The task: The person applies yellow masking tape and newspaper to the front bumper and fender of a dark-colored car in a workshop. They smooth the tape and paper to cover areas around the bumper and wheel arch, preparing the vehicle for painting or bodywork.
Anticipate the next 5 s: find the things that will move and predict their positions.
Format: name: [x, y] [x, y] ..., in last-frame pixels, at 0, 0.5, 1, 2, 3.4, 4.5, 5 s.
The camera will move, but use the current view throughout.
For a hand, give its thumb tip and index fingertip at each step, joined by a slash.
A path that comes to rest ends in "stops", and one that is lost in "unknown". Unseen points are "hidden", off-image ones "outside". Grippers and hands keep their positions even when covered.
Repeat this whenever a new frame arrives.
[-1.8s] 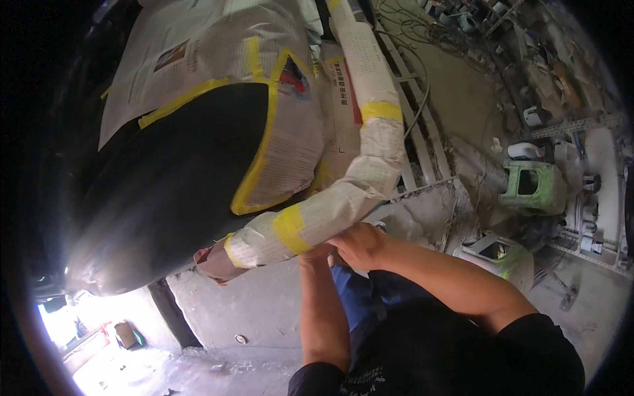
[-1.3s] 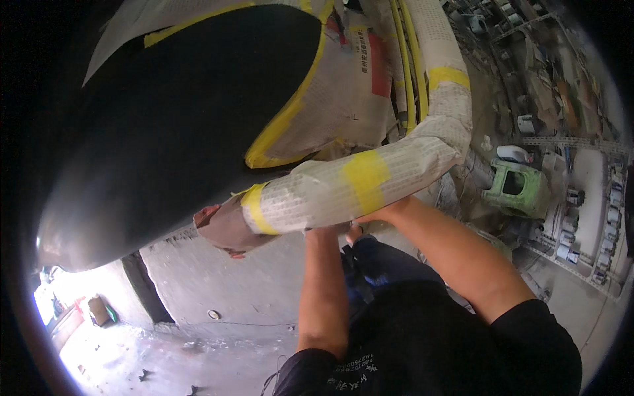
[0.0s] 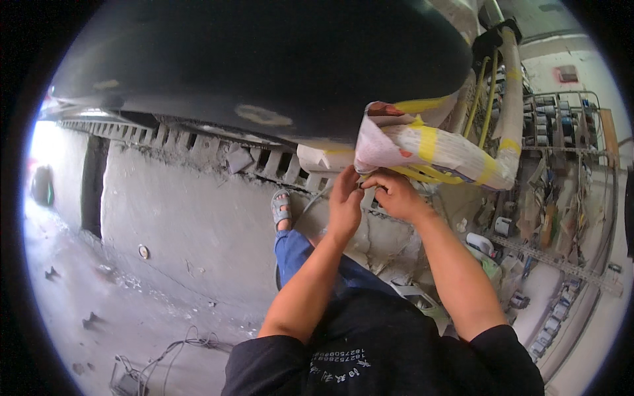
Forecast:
yellow masking tape roll: hidden [411, 222] [395, 252] [390, 232] [344, 194] [385, 223] [386, 215]
newspaper wrap on bumper bar tip: [380, 141] [381, 135] [383, 134] [455, 160] [422, 145] [413, 154] [428, 156]
left hand: [359, 190]/[352, 166] [357, 182]/[338, 152] [360, 148]/[325, 125] [377, 156]/[372, 107] [372, 143]/[374, 113] [392, 139]/[400, 133] [414, 145]/[420, 146]
right hand: [378, 190]/[366, 185] [413, 232]/[411, 216] [398, 257]/[396, 242] [393, 243]/[394, 223] [344, 209]/[342, 177] [373, 240]/[406, 211] [391, 224]/[409, 206]

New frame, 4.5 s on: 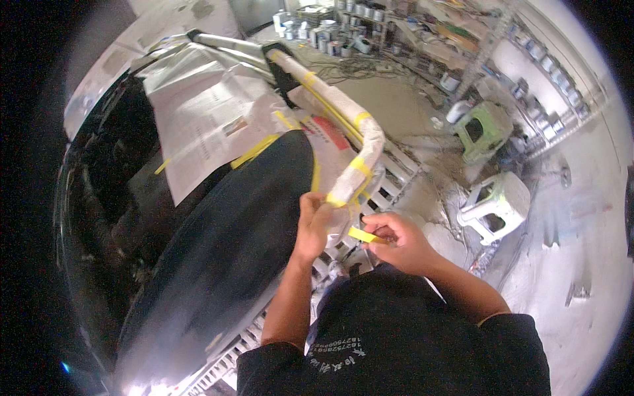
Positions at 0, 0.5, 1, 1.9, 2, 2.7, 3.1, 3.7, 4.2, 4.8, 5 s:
yellow masking tape roll: [367, 237] [370, 226] [346, 231] [364, 214] [366, 213] [364, 231] [350, 241] [343, 250] [343, 256] [368, 212] [378, 199]
newspaper wrap on bumper bar tip: [334, 212] [352, 177] [355, 161] [362, 147] [361, 151] [331, 214] [331, 213] [333, 212] [331, 216] [326, 215] [327, 211]
left hand: [327, 206]/[325, 197] [337, 187]/[339, 181] [339, 171]/[339, 164] [357, 174]/[354, 162] [355, 178]/[353, 166] [321, 212]/[324, 197] [325, 224]/[324, 199] [328, 243]/[326, 232] [305, 215]/[303, 215] [308, 199]/[311, 190] [314, 210]/[315, 185]
right hand: [372, 246]/[366, 222] [375, 226]/[371, 208] [353, 231]/[348, 214] [364, 217]/[360, 191] [371, 214]/[367, 190] [375, 238]/[368, 223] [348, 249]/[345, 223] [337, 254]/[334, 229] [345, 276]/[333, 256] [366, 243]/[355, 226] [368, 219]/[361, 205]

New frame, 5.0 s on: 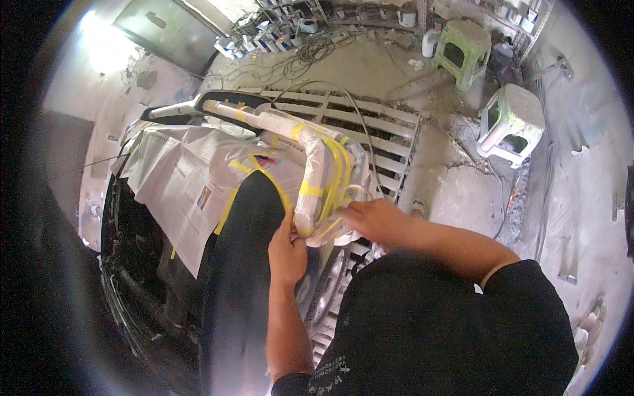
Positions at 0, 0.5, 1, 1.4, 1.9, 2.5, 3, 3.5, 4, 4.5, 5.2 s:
yellow masking tape roll: [355, 199] [347, 198] hidden hidden hidden hidden hidden hidden hidden [448, 156] [436, 156]
newspaper wrap on bumper bar tip: [311, 232] [303, 226] [303, 225] [299, 229] [308, 230] [308, 230] [308, 230] [308, 230] [308, 228] [298, 231] [302, 244]
left hand: [301, 235]/[293, 212] [313, 232]/[283, 216] [309, 234]/[285, 221] [305, 240]/[277, 231] [311, 238]/[279, 234] [301, 234]/[286, 217] [303, 231]/[287, 216] [309, 250]/[292, 235] [330, 232]/[283, 226] [309, 240]/[287, 243] [313, 242]/[295, 251]
right hand: [352, 223]/[340, 212] [335, 220]/[322, 206] [376, 189]/[366, 175] [379, 198]/[368, 192] [391, 191]/[383, 187] [389, 199]/[380, 193] [387, 196]/[382, 191] [384, 199]/[377, 192] [393, 190]/[384, 185] [446, 151]/[437, 148] [435, 149]/[427, 148]

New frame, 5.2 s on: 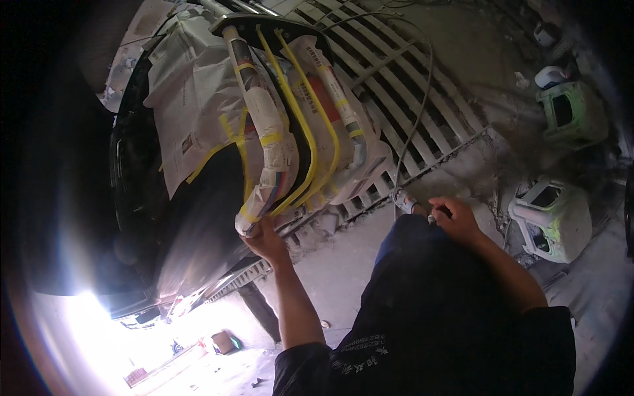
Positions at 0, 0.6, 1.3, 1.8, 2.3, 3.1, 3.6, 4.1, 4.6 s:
yellow masking tape roll: [433, 218] [394, 198] [323, 232] [315, 231] hidden hidden hidden hidden hidden
left hand: [266, 217]/[249, 215] [265, 230]/[251, 231] [321, 246]/[314, 241] [309, 250]/[309, 251] [292, 245]/[296, 247] [272, 218]/[269, 230] [272, 219]/[253, 217] stops
right hand: [437, 212]/[433, 201] [398, 204]/[382, 193] [334, 239]/[313, 224] [327, 232]/[311, 226] [338, 264]/[321, 264] [349, 233]/[335, 233] [309, 233]/[295, 231] [289, 230]/[275, 227] [286, 230]/[276, 230]

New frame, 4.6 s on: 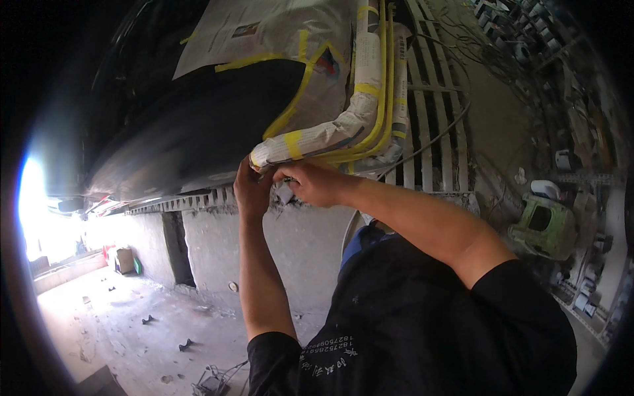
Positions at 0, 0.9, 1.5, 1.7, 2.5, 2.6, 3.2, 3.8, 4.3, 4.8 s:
yellow masking tape roll: hidden [391, 205] [443, 214] [450, 223] [459, 240] [463, 247] [489, 263] [490, 238] [483, 242] [479, 263]
left hand: [273, 167]/[260, 152] [272, 171]/[257, 156] [298, 177]/[288, 172] [316, 198]/[308, 192] [324, 226]/[332, 224] [311, 209]/[327, 202] [294, 174]/[305, 158] [300, 167]/[312, 148] [304, 162]/[317, 146] [311, 161]/[325, 145]
right hand: [292, 186]/[278, 180] [390, 212]/[383, 198] [444, 219]/[440, 207] [452, 227]/[452, 218] [458, 245]/[461, 237] [463, 251]/[466, 242] [488, 267]/[491, 262] [489, 242]/[491, 238] [482, 248]/[483, 242] [477, 267]/[482, 260]

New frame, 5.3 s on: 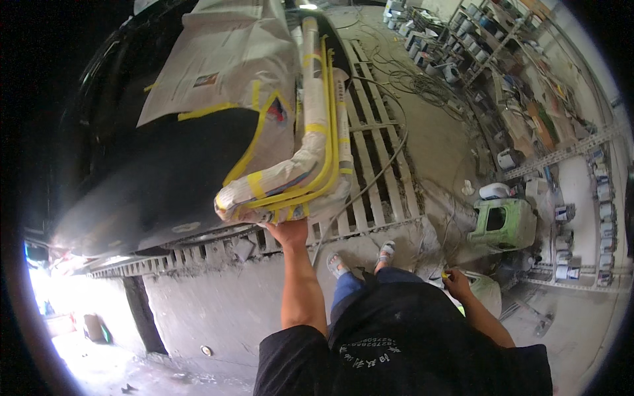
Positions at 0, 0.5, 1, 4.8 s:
yellow masking tape roll: [445, 275] [450, 274] [464, 262] [433, 94]
left hand: [262, 213]/[277, 192] [269, 221]/[278, 202] [280, 213]/[282, 210] outside
right hand: [444, 280]/[446, 273] [449, 277]/[451, 272] [463, 263]/[464, 259] [432, 94]/[432, 95]

